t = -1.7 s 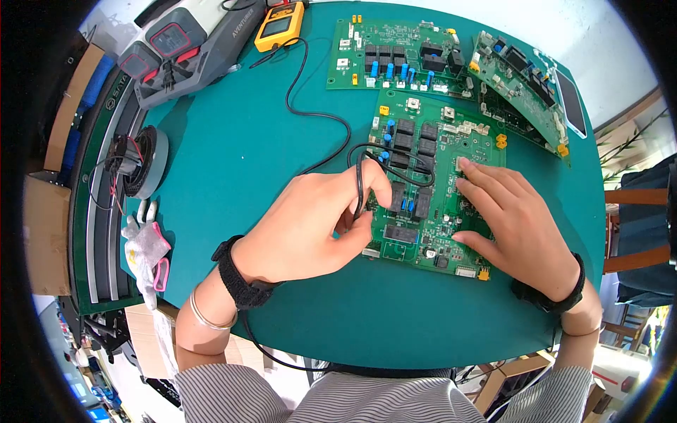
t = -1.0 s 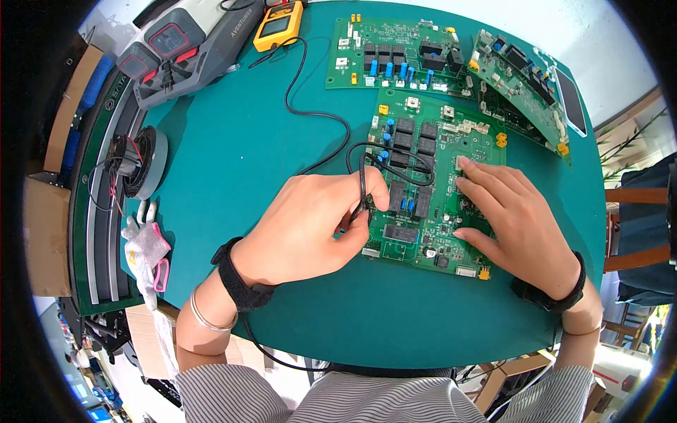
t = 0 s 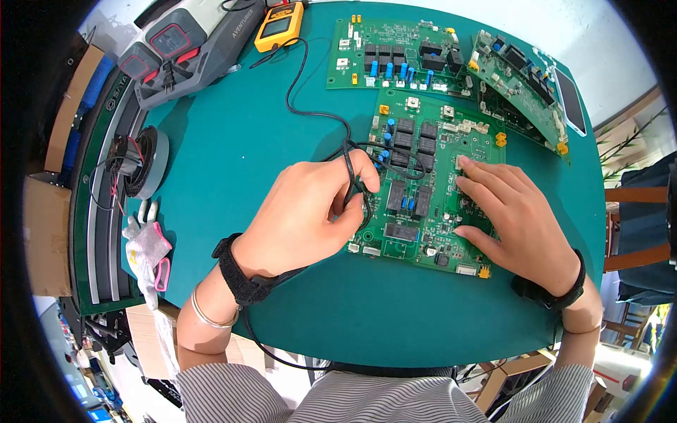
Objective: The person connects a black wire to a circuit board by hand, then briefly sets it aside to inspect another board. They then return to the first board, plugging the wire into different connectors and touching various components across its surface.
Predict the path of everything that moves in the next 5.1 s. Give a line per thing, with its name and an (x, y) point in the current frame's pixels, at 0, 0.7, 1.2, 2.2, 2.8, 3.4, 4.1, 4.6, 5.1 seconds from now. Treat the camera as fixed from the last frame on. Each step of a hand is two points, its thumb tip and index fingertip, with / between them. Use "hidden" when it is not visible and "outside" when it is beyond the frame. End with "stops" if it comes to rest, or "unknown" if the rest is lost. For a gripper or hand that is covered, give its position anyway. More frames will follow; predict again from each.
black probe wire: (348, 151) (347, 151) (345, 151) (345, 147) (344, 146) (324, 145) (315, 133) (299, 124) (308, 131)
left hand: (348, 202)/(365, 188) (353, 203)/(370, 181) (354, 202)/(371, 184) (362, 196)/(374, 186) (345, 202)/(362, 204) (261, 96)/(287, 75) (355, 159)/(365, 177) (335, 149)/(342, 154) (332, 182)/(355, 176)

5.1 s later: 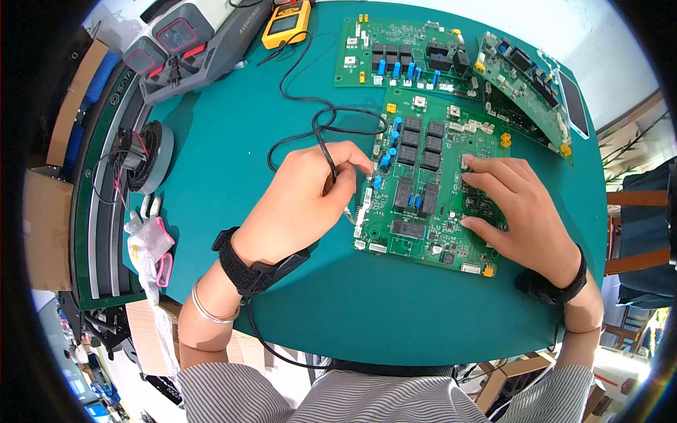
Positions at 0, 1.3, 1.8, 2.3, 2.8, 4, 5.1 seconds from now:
black probe wire: (316, 127) (326, 127) (329, 127) (328, 125) (327, 124) (330, 126) (336, 130)
left hand: (339, 178)/(362, 173) (343, 169)/(349, 161) (342, 170)/(347, 165) (340, 169)/(341, 163) (340, 164)/(343, 159) (343, 171)/(348, 164) (342, 183)/(362, 161)

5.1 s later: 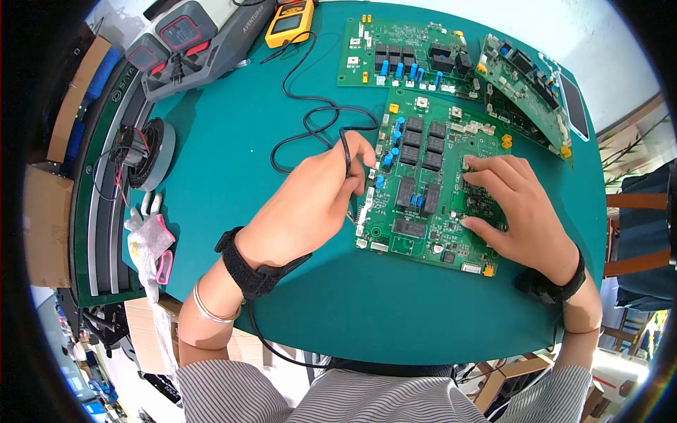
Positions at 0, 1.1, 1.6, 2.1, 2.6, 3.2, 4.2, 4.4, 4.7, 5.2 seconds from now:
green circuit board with black relays: (436, 182) (436, 182) (435, 181) (435, 181) (435, 187) (449, 209) (453, 214) (454, 213) (443, 207) (433, 192)
black probe wire: (340, 129) (340, 127) (341, 128) (340, 126) (332, 121) (330, 123) (328, 123) (328, 122) (327, 122) (322, 122)
left hand: (345, 182)/(365, 160) (344, 177)/(374, 148) (345, 177)/(376, 148) (346, 176)/(378, 147) (347, 167)/(370, 145) (349, 168)/(377, 146) (353, 168)/(379, 139) (351, 169)/(378, 140) (351, 165)/(378, 141) (351, 163)/(378, 138)
right hand: (472, 219)/(474, 181) (469, 221)/(471, 178) (446, 287)/(409, 242) (454, 265)/(414, 239) (461, 277)/(420, 248) (449, 286)/(443, 274) (443, 290)/(491, 241) (444, 286)/(487, 239) (447, 285)/(477, 237) (460, 257)/(469, 212)

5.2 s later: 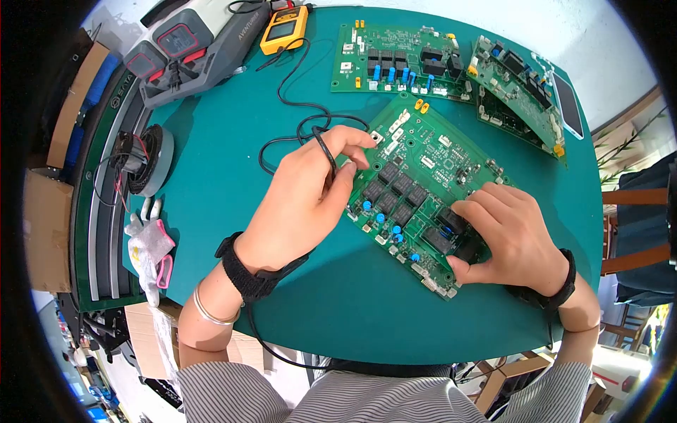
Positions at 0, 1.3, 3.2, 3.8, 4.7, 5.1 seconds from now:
black probe wire: (315, 128) (344, 119) stops
left hand: (345, 167)/(369, 143) (384, 230)/(386, 221) (385, 228)/(390, 219) (387, 233)/(392, 224) (395, 252)/(400, 233) (397, 256)/(401, 236)
right hand: (454, 257)/(461, 212) (446, 261)/(449, 203) stops

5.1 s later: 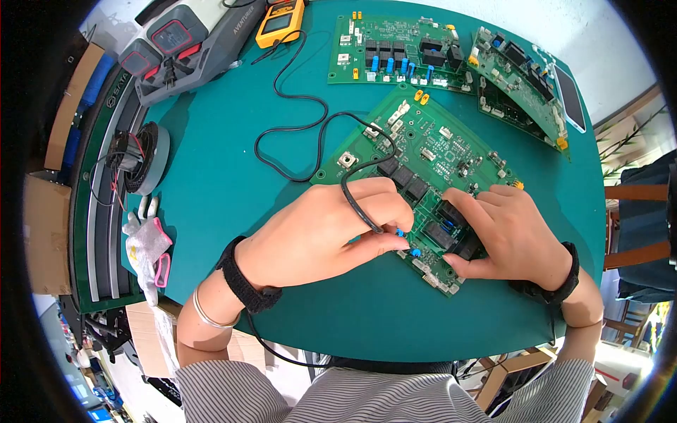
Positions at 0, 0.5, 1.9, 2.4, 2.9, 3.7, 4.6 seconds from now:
black probe wire: (343, 112) (343, 114) (346, 115) (347, 117) (347, 117) (348, 117) (226, 102)
left hand: (397, 252)/(401, 231) (395, 255)/(404, 235) (398, 259)/(415, 243) (389, 257)/(411, 249) (384, 257)/(413, 249) (379, 256)/(406, 248) (283, 148)/(271, 140)

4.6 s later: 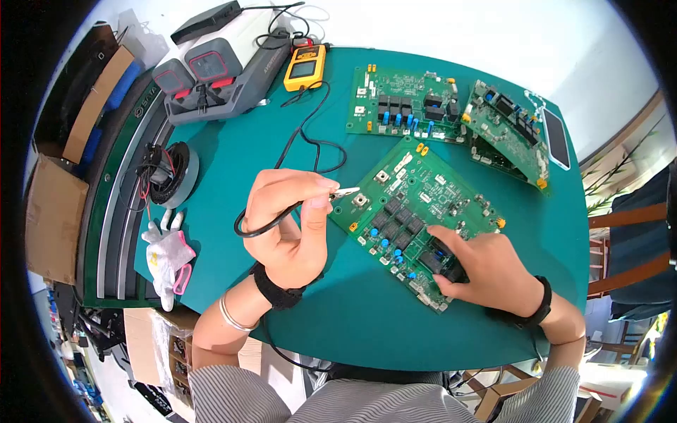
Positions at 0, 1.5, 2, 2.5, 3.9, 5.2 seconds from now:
green circuit board with black relays: (417, 222) (461, 148) (447, 152) (392, 226) (403, 207) (398, 97)
black probe wire: (286, 153) (257, 198) (268, 180) (270, 175) (250, 178) (274, 169)
left hand: (323, 191)/(318, 186) (306, 164)/(308, 161) (316, 155)/(317, 151) (319, 154)/(320, 149) (283, 147)/(285, 142) (322, 156)/(323, 151)
right hand: (439, 278)/(436, 232) (501, 144)/(472, 142) (489, 129)/(487, 145) (402, 261)/(426, 248) (426, 285)/(410, 215) (376, 117)/(373, 84)

